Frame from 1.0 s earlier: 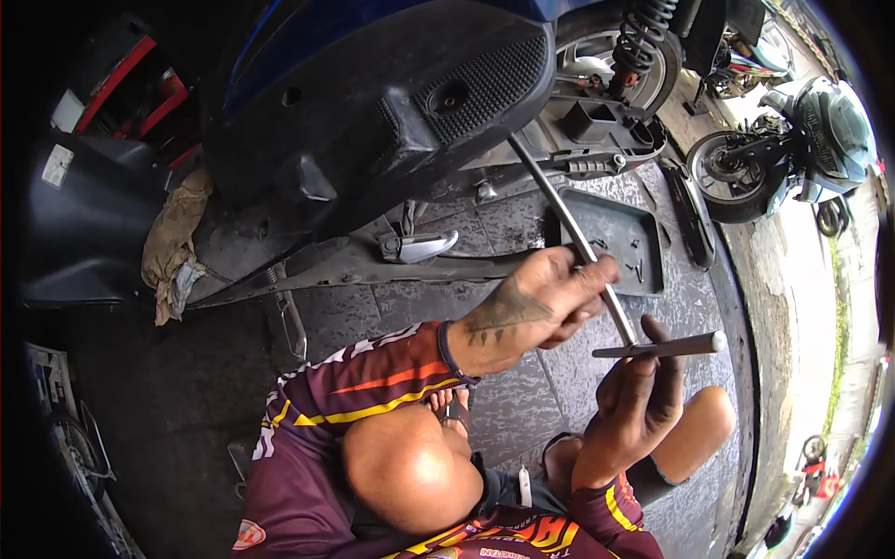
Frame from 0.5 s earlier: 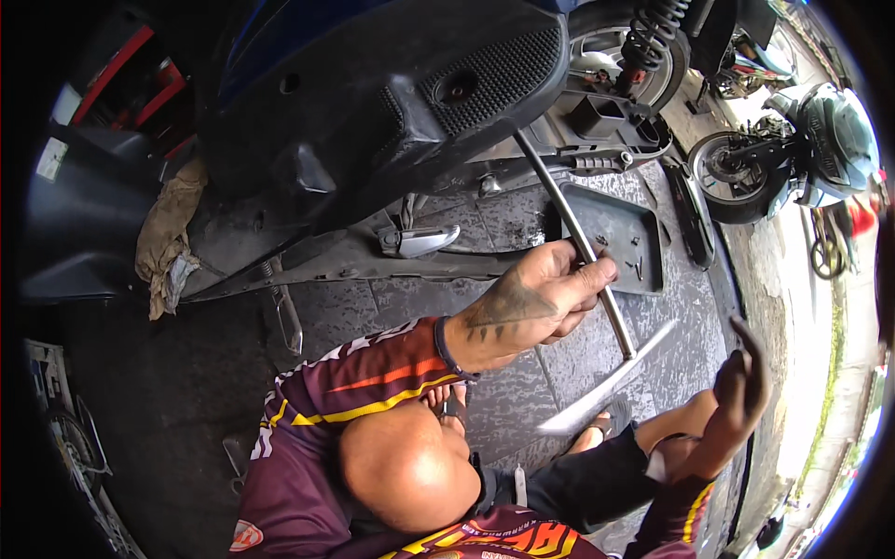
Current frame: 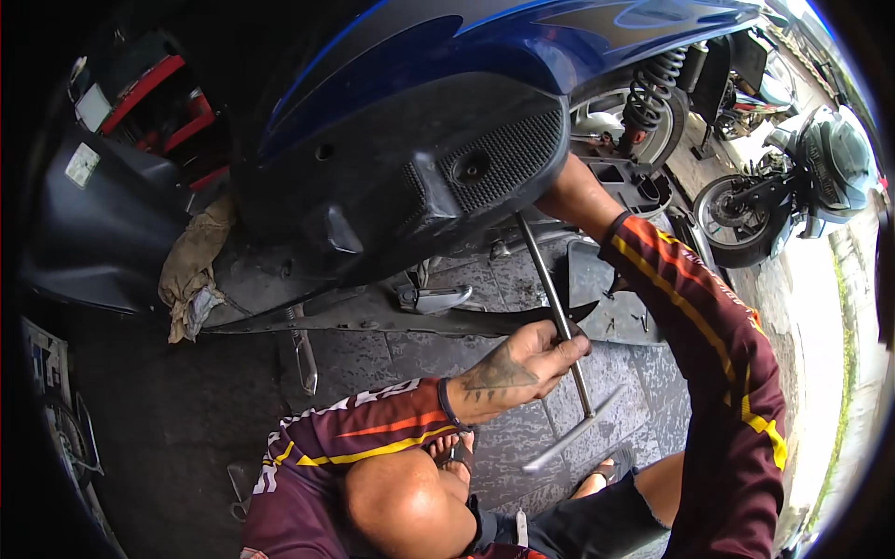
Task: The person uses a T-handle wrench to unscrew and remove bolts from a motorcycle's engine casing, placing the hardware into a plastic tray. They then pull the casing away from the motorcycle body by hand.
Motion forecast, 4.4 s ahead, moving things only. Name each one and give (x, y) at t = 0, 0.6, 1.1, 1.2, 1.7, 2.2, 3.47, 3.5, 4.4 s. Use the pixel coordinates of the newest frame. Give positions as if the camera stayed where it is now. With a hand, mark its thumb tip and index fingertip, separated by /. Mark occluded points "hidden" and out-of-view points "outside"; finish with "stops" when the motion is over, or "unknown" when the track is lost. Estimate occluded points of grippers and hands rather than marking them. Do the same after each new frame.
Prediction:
steel T-handle wrench: (559, 316) (553, 329) (547, 371) (546, 369) (538, 348) (582, 366) (514, 376) (510, 376) (520, 393)
left hand: (586, 338)/(581, 354) (575, 357)/(575, 370) (557, 352)/(539, 367) (553, 351)/(525, 362) (551, 351)/(530, 370) (576, 445)/(567, 450) (519, 351)/(498, 283) (532, 338)/(495, 271) (471, 440)/(473, 404)
right hand: (522, 181)/(526, 167) (512, 169)/(508, 161) (494, 164)/(497, 165) (490, 164)/(493, 164) (490, 176)/(499, 170) (654, 303)/(662, 300) (524, 423)/(522, 420) (518, 422)/(516, 420) (541, 434)/(517, 435)

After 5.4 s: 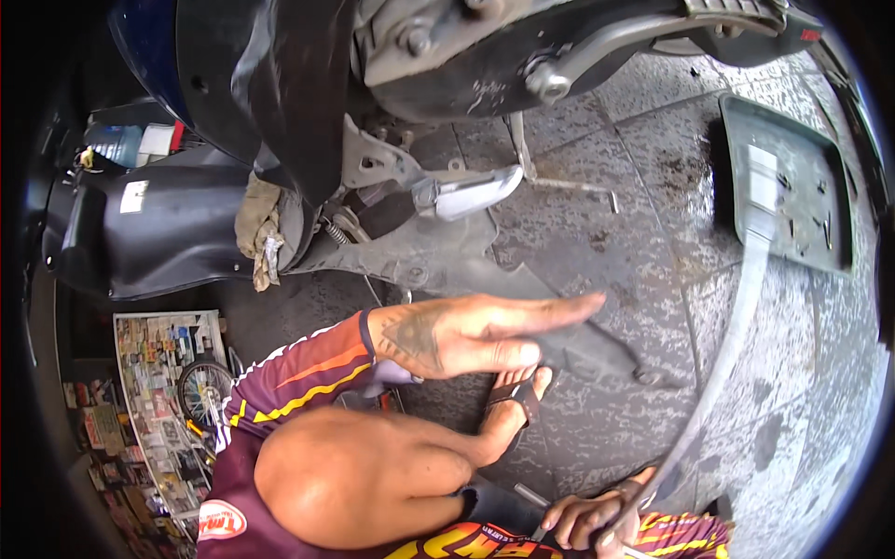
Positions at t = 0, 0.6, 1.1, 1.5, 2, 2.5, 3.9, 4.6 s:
steel T-handle wrench: (727, 366) (480, 320) (554, 355) (738, 323) (830, 332) (777, 296) (612, 311) (623, 318)
black Yamaha engine casing: (573, 42) (573, 42) (573, 42) (573, 42) (573, 42) (573, 42) (573, 42) outside
left hand: (534, 352)/(590, 304) (426, 177)/(519, 174) (394, 268)/(442, 166) (651, 323)/(670, 297) (694, 118)/(716, 146) (680, 149)/(690, 175) (569, 263)/(567, 286) (482, 121)/(522, 85)
right hand: (612, 544)/(605, 527) (506, 456)/(484, 436) (551, 514)/(550, 482) (687, 444)/(681, 407) (725, 347)/(714, 343) (724, 363)/(718, 356) (816, 132)/(828, 135) unknown

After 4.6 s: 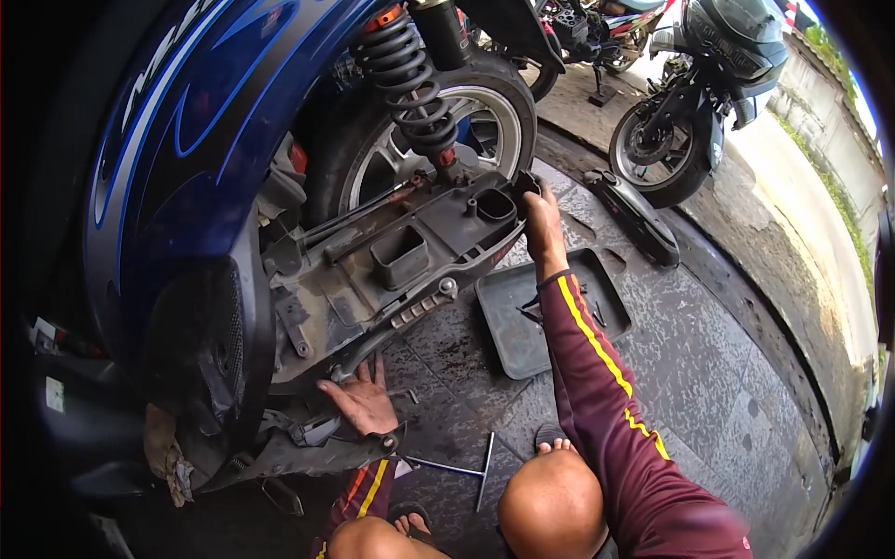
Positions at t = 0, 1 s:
left hand: (318, 392)/(334, 355) (301, 400)/(324, 363)
right hand: (526, 195)/(521, 177) (528, 213)/(518, 210)

